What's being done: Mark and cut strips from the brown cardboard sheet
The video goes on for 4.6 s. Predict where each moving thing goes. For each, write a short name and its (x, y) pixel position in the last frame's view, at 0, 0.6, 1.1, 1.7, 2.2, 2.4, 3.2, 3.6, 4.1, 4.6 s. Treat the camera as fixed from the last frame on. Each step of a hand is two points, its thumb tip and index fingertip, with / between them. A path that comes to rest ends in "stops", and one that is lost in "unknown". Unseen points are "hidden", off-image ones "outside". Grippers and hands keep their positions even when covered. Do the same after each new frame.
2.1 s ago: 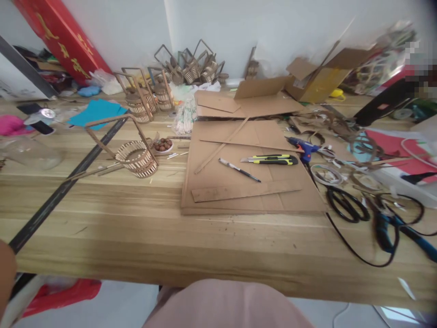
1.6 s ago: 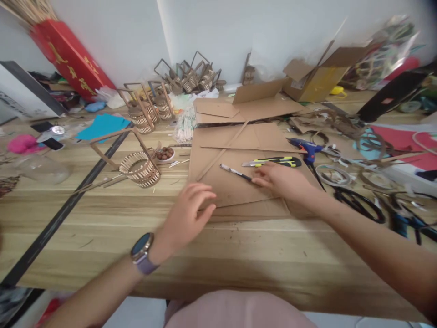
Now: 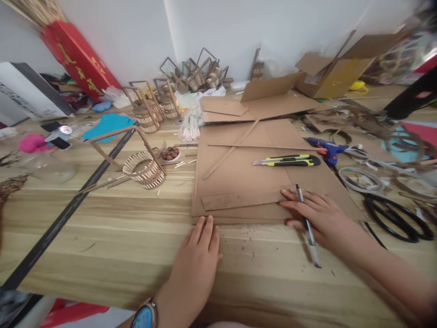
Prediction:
black and white pen: (308, 226) (306, 213) (242, 173) stops
yellow and black utility knife: (290, 161) (290, 161) (300, 160) (294, 199) (289, 243) (293, 251) (262, 208) (248, 219) (315, 217) (322, 218)
left hand: (214, 248)/(217, 229) (217, 248)/(216, 226) (213, 241)/(218, 222) (218, 241)/(218, 222) (219, 243)/(217, 220) (220, 244)/(217, 220) (214, 208)/(217, 202) (229, 202)/(230, 187) (230, 204)/(230, 188) unknown
right hand: (288, 218)/(279, 208) (276, 192)/(264, 187) (266, 165)/(262, 157) (273, 184)/(276, 194) (270, 230)/(261, 220) (273, 239)/(258, 225) (260, 213)/(264, 217) (252, 220)/(253, 222) (270, 225)/(249, 225) (275, 223)/(256, 225)

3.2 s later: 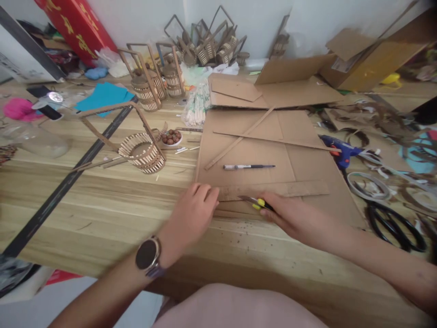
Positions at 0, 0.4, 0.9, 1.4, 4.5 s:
yellow and black utility knife: (262, 204) (246, 212) (312, 217) (319, 219) (269, 235)
large brown cardboard sheet: (270, 164) (270, 164) (270, 164) (270, 164) (260, 169)
left hand: (214, 200)/(217, 193) (229, 195)/(231, 179) (230, 196)/(231, 180) unknown
right hand: (260, 210)/(263, 214) (250, 214)/(251, 216) (269, 221)/(247, 219) (273, 220)/(253, 220) (293, 241)/(281, 242)

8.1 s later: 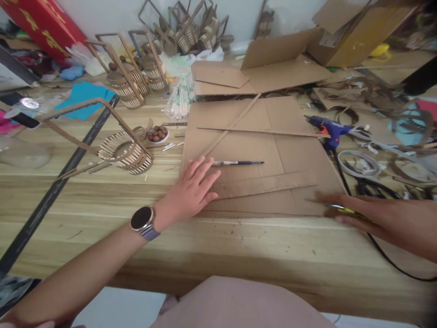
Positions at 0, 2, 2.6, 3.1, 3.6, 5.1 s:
yellow and black utility knife: (348, 211) (234, 213) (286, 216) (317, 224) (226, 213) hidden
left hand: (217, 194)/(219, 172) (219, 198)/(225, 185) (218, 197)/(226, 185) (218, 198)/(226, 185) (218, 196)/(228, 185) (219, 197)/(230, 187)
right hand: (339, 207)/(326, 197) (252, 213)/(244, 218) (242, 222)/(230, 220) (264, 220)/(247, 219) (251, 212)/(241, 216) unknown

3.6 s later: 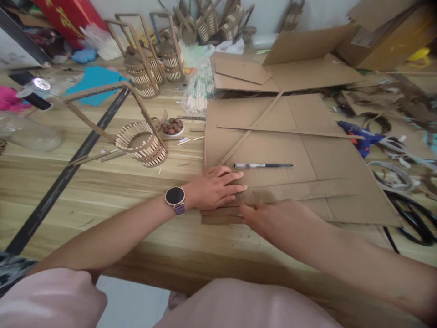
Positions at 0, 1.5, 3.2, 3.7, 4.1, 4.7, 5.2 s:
yellow and black utility knife: (241, 216) hidden (220, 216) (278, 220) (298, 222) (291, 189) (286, 169)
left hand: (235, 198)/(244, 187) (235, 199)/(247, 189) (233, 198)/(247, 189) (234, 199)/(247, 189) (235, 201)/(248, 192) (234, 199)/(248, 190) (212, 205)/(215, 195)

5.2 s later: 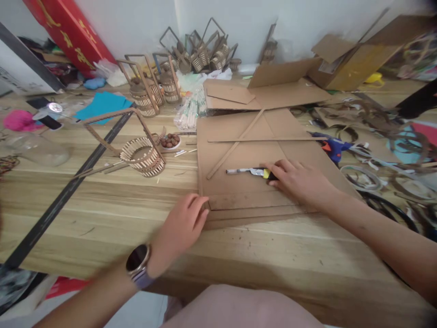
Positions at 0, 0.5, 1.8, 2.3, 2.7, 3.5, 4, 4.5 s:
black and white pen: (244, 171) (244, 171) (244, 171) (240, 165) (229, 139) (161, 226) (164, 222) (164, 222)
yellow and black utility knife: (270, 175) (288, 178) (266, 180) (254, 165) (237, 167) (200, 171) (180, 180) (181, 179)
large brown cardboard sheet: (263, 166) (274, 163) (269, 166) (263, 168) (263, 170) (265, 164) stops
wide cardboard strip: (263, 199) (263, 199) (263, 199) (263, 199) (263, 199) (268, 209) (270, 215) (265, 167)
narrow cardboard strip: (236, 143) (236, 143) (236, 143) (236, 143) (233, 150) (154, 227) (154, 221) (154, 221)
long thin cardboard strip: (266, 140) (266, 140) (266, 140) (266, 140) (290, 136) (180, 178) (171, 219) (171, 219)
left hand: (206, 209)/(209, 200) (207, 209)/(205, 202) (207, 209)/(212, 204) (195, 209)/(197, 213) (228, 217)/(230, 203) unknown
right hand: (270, 180)/(266, 168) (270, 223)/(255, 221) (268, 184)/(258, 168) (259, 167)/(249, 163) (237, 148)/(236, 143) (171, 201)/(177, 204) (164, 162)/(171, 163) (229, 198)/(218, 187)

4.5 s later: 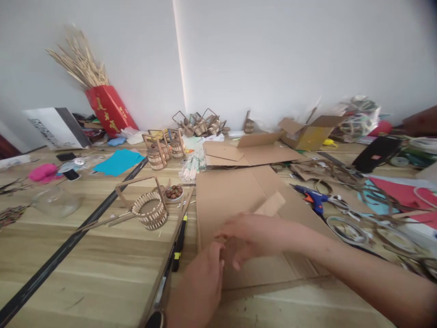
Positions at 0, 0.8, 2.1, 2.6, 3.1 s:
large brown cardboard sheet: (253, 223) (253, 227) hidden hidden (275, 189)
wide cardboard strip: (258, 219) (241, 169) (241, 169) hidden hidden
left hand: (217, 261)/(225, 254) (200, 238)/(195, 231) unknown
right hand: (228, 254)/(217, 241) (277, 195)/(275, 189) unknown

